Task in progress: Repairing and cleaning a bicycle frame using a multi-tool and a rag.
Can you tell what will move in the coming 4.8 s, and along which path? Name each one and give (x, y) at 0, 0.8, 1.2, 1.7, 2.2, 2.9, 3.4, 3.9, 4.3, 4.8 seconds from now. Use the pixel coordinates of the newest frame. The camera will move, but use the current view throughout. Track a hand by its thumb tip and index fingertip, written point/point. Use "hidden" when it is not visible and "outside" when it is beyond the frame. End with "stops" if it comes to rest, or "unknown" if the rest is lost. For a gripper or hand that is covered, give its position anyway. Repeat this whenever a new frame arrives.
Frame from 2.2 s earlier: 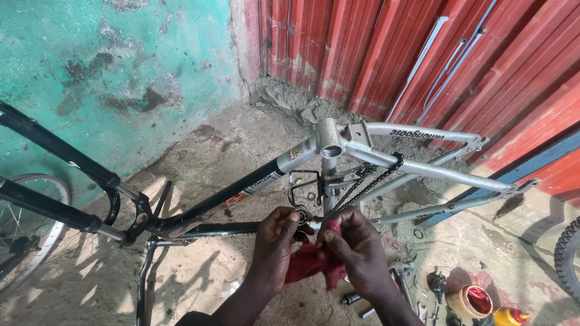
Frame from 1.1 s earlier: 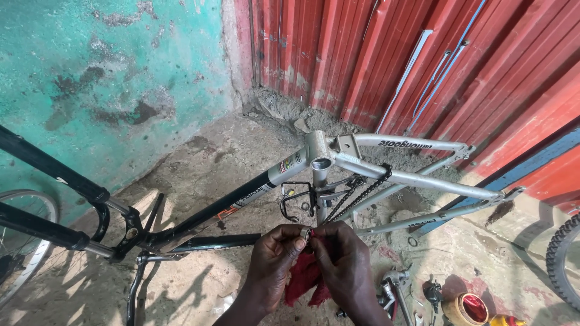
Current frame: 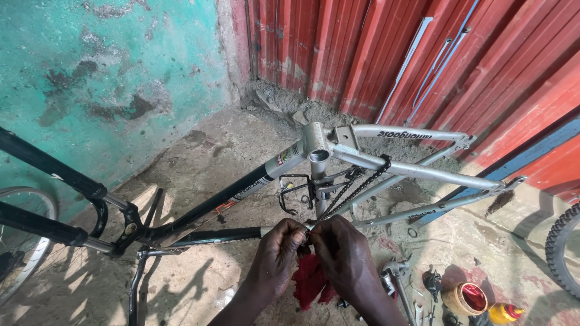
red rag: (311, 282) (308, 279) (315, 280) (311, 289) (318, 299) (317, 281) (317, 291) (310, 279) (315, 281) (318, 290)
left hand: (300, 233)/(305, 243) (300, 232)/(306, 245) (306, 233)/(307, 243) (305, 238)/(306, 246) (307, 237)/(307, 249) (312, 245)/(313, 241) (309, 240)/(306, 247) (302, 238)/(305, 244) (295, 235)/(302, 237) (306, 242)/(307, 247)
right hand: (313, 239)/(316, 239) (304, 247)/(309, 237) (315, 238)/(317, 239) (314, 239)/(315, 243) (315, 240)/(314, 245) (320, 234)/(320, 238) (316, 240)/(316, 240) (310, 239)/(312, 241) (312, 244)/(311, 242) (317, 243)/(319, 241)

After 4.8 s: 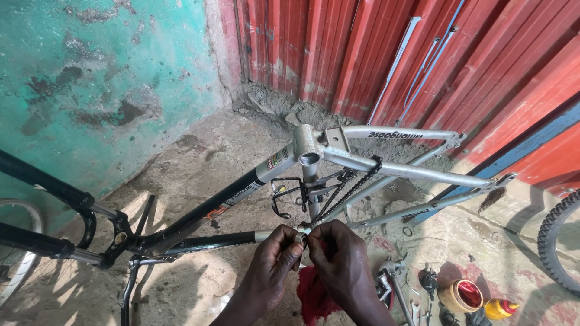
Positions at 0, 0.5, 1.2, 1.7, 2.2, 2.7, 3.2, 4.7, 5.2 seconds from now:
red rag: (313, 295) (308, 289) (311, 298) (310, 284) (309, 293) (303, 289) (311, 307) (303, 287) (314, 284)
left hand: (300, 247)/(301, 251) (302, 246)/(301, 256) (307, 249)/(306, 254) (306, 251)/(312, 240) (293, 245)/(298, 244) (301, 247)/(304, 255) (287, 227)/(295, 241) (299, 244)/(297, 232) (296, 246)/(301, 219)
right hand: (311, 247)/(313, 245) (310, 244)/(315, 245) (309, 248)/(309, 250) (312, 243)/(314, 244) (300, 252)/(299, 251) (307, 246)/(314, 247) (306, 249)/(306, 251) (314, 247)/(313, 236) (311, 251)/(311, 243)

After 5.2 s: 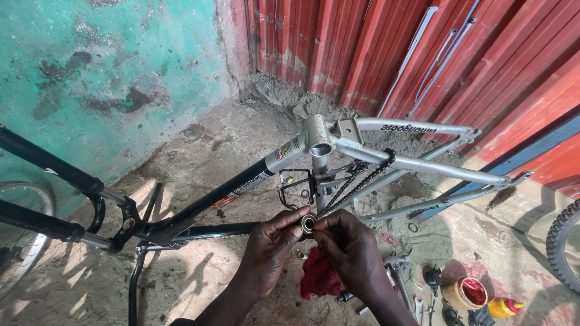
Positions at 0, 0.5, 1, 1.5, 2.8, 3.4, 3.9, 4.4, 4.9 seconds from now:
red rag: (320, 274) (315, 284) (314, 273) (317, 277) (339, 278) (338, 232) (318, 242) (304, 279) hidden
left hand: (302, 236)/(308, 209) (308, 243)/(313, 214) (310, 241)/(315, 221) (308, 239)/(312, 226) (326, 285)/(338, 298) (332, 267)/(323, 266) (301, 216)/(321, 213) (288, 286)/(277, 260) (282, 283)/(280, 275)
right hand: (318, 241)/(318, 233) (321, 231)/(324, 227) (318, 234)/(320, 233) (319, 230)/(321, 233) (351, 218)/(345, 211) (353, 222)/(359, 212) (302, 262)/(321, 218) (301, 291)/(314, 266) (299, 298)/(300, 270)

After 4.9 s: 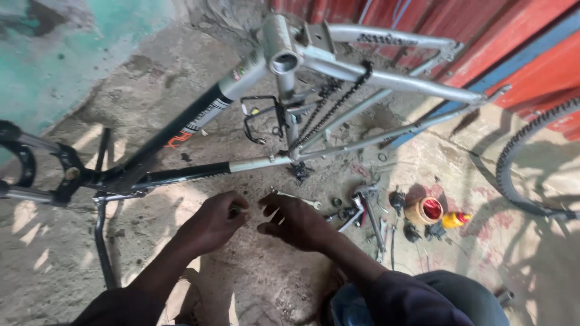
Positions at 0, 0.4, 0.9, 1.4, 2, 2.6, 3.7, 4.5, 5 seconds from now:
left hand: (246, 219)/(243, 211) (243, 179)/(249, 179) (164, 126)/(179, 128) (254, 126)/(244, 97) (244, 121)/(217, 101) (197, 103)/(203, 110) (270, 182)/(275, 179) unknown
right hand: (264, 230)/(263, 204) (254, 204)/(249, 195) (332, 117)/(327, 115) (291, 91)/(286, 86) (275, 86)/(269, 80) (261, 121)/(256, 110) (363, 195)/(341, 182) (383, 188)/(384, 191) (306, 188)/(306, 183)

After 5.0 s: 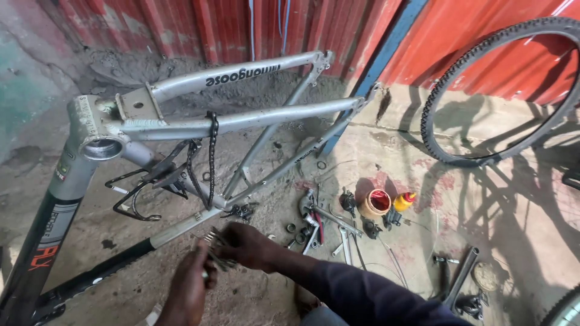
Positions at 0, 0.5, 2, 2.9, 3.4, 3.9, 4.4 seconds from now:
folding multi-tool: (216, 251) (131, 269) (62, 260) (92, 260) (84, 260) (69, 280) (55, 268)
left hand: (196, 241)/(216, 259) (96, 247)/(146, 240) (28, 257)/(66, 246) (87, 269)/(108, 253) (96, 276)/(104, 245) (12, 265)/(88, 256) (21, 258)/(62, 248)
right hand: (220, 254)/(220, 245) (126, 310)/(135, 255) (66, 253)/(74, 242) (93, 230)/(97, 231) (97, 228)/(100, 239) (66, 261)/(92, 245) (54, 300)/(56, 264)

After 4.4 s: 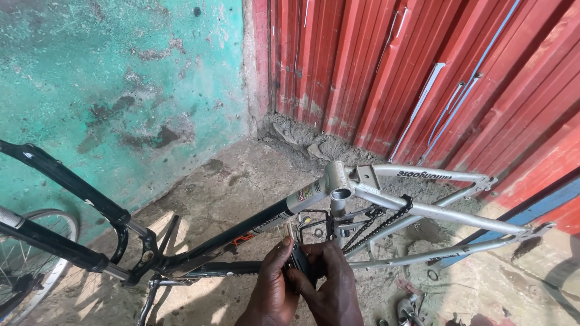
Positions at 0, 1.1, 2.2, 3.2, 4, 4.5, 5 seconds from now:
folding multi-tool: (297, 257) (299, 247) (293, 275) (301, 304) (330, 269) outside outside
left hand: (287, 242)/(300, 246) (293, 235)/(309, 248) (254, 234)/(288, 246) (259, 249)/(305, 284) (351, 286)/(344, 281) outside outside
right hand: (291, 277)/(301, 255) (303, 269)/(308, 251) (283, 309)/(298, 267) outside/(310, 300) (348, 312)/(344, 265) (504, 316)/(486, 297) outside

